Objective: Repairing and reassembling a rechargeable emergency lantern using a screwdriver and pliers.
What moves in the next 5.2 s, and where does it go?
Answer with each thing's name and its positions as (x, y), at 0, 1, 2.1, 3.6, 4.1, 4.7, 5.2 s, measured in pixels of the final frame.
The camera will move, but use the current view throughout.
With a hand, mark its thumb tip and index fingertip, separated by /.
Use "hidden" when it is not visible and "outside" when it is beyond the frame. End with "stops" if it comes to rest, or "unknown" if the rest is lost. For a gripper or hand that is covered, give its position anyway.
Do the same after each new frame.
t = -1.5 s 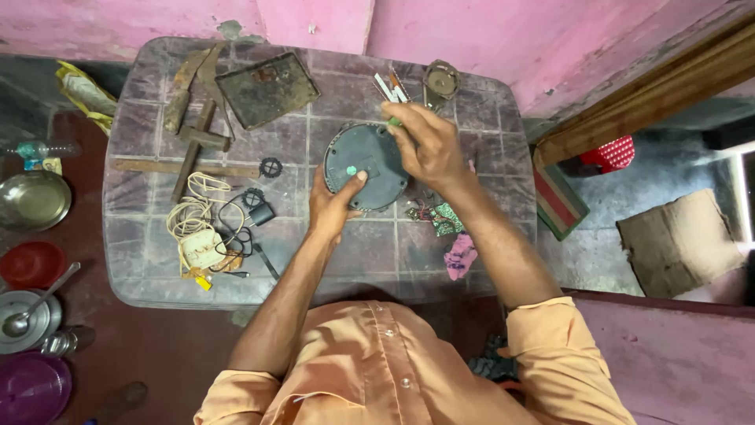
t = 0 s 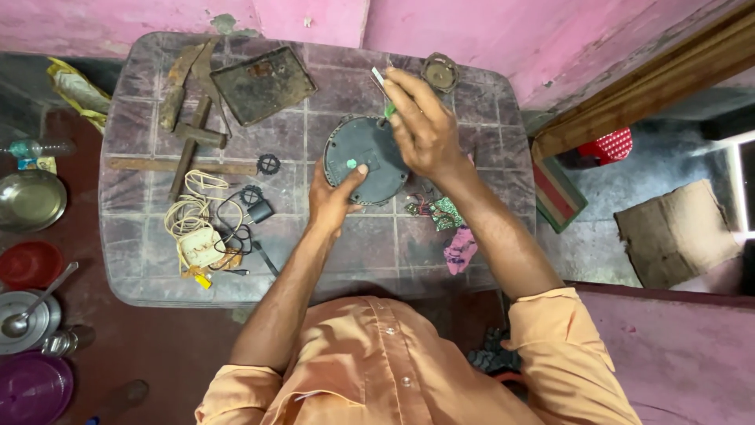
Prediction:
right hand: (382, 114)/(384, 82) (394, 117)/(392, 88) (344, 153)/(335, 134) (329, 140)/(324, 111) (335, 139)/(325, 112) (332, 136)/(327, 105) (325, 145)/(322, 115)

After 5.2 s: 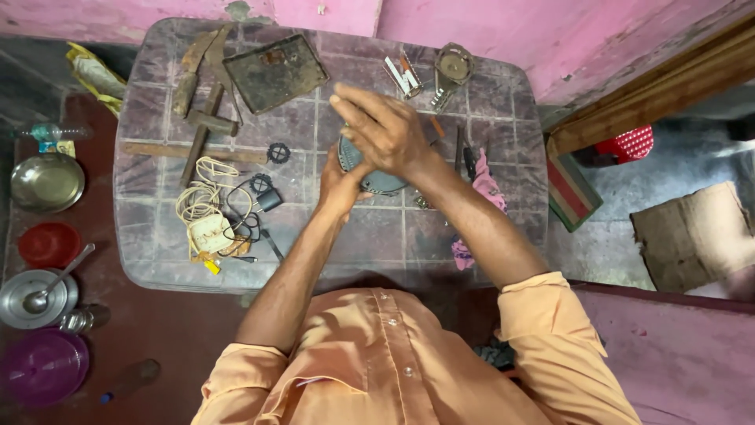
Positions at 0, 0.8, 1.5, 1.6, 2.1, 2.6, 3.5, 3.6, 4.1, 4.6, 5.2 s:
right hand: (334, 135)/(332, 104) (335, 126)/(335, 102) (342, 121)/(346, 96) (342, 124)/(339, 99) (335, 127)/(334, 109) (341, 132)/(342, 108) (348, 130)/(362, 121) (348, 124)/(365, 117) (343, 131)/(358, 109) (341, 127)/(352, 114) (344, 126)/(345, 106)

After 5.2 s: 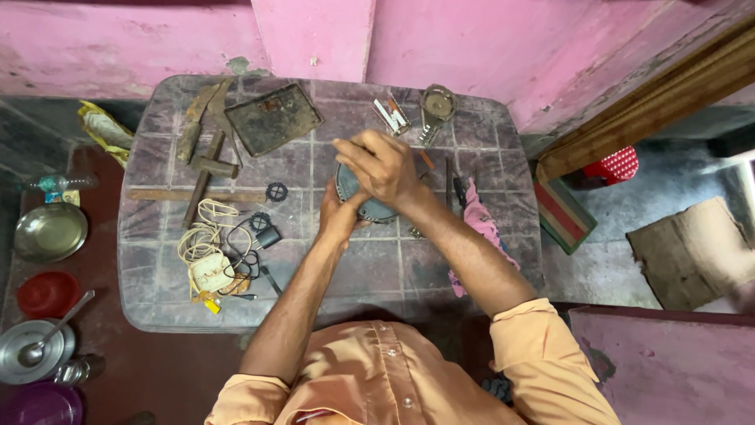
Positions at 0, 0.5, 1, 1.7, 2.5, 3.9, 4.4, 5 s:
round grey emergency lantern: (372, 187) (368, 183) (363, 174) (372, 169) (368, 164) (363, 155) stops
green-handled screwdriver: (344, 157) (343, 157) (364, 129) (377, 187) (359, 193) hidden (362, 187) hidden
left hand: (368, 191)/(346, 171) (364, 186)/(345, 170) (359, 178)/(339, 169) (366, 173)/(347, 165) (361, 168)/(346, 166) (357, 162)/(338, 162) (356, 165)/(338, 166) (351, 170)/(338, 167)
right hand: (337, 159)/(336, 141) (345, 156)/(334, 139) (365, 129)/(364, 111) (380, 186)/(375, 169) (361, 196)/(356, 178) (354, 187)/(358, 167) (354, 193)/(355, 174) (359, 187)/(351, 162)

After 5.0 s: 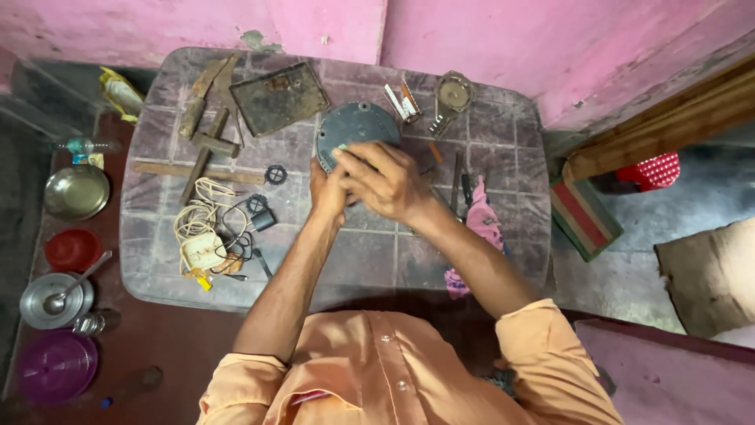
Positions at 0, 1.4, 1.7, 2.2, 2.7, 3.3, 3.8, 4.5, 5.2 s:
left hand: (343, 154)/(332, 148) (358, 156)/(340, 150) (362, 157)/(344, 154) (356, 155)/(339, 149) (356, 156)/(336, 148) (356, 156)/(341, 152) (343, 157)/(333, 149) (345, 159)/(330, 146) (353, 155)/(333, 146)
right hand: (344, 174)/(336, 148) (353, 185)/(347, 167) (344, 185)/(347, 161) (345, 185)/(355, 169) (351, 183)/(353, 168) (353, 177)/(352, 163) (347, 184)/(341, 161) (350, 185)/(337, 164) (354, 192)/(342, 168)

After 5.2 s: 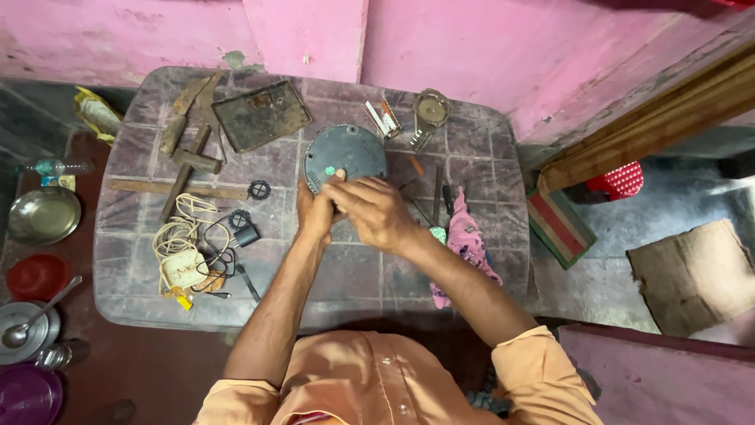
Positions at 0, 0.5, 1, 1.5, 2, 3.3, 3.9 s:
green-handled screwdriver: hidden hidden (345, 197) (344, 199) (342, 201) (399, 189) (411, 168)
right hand: (343, 208)/(330, 185) (328, 206)/(330, 184) (334, 202)/(345, 192) (348, 205)/(331, 185) (333, 206)/(340, 189) (404, 189)/(418, 179) (412, 167)/(416, 152)

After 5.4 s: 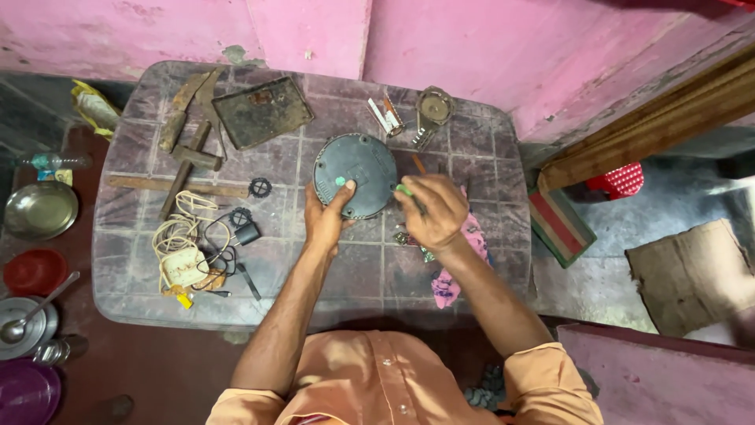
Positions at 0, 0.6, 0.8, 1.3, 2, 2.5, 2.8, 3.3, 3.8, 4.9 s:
green-handled screwdriver: (402, 189) (393, 186) (397, 182) (399, 182) (394, 178) (396, 176) hidden hidden hidden (392, 173)
right hand: (392, 192)/(406, 182) (394, 186)/(391, 169) (392, 185)/(392, 170) (390, 187)/(397, 160) (393, 179)/(399, 164) (391, 177)/(398, 164) (378, 192)/(388, 171) (384, 178)/(391, 161) (381, 184)/(394, 171) (379, 174)/(394, 162)

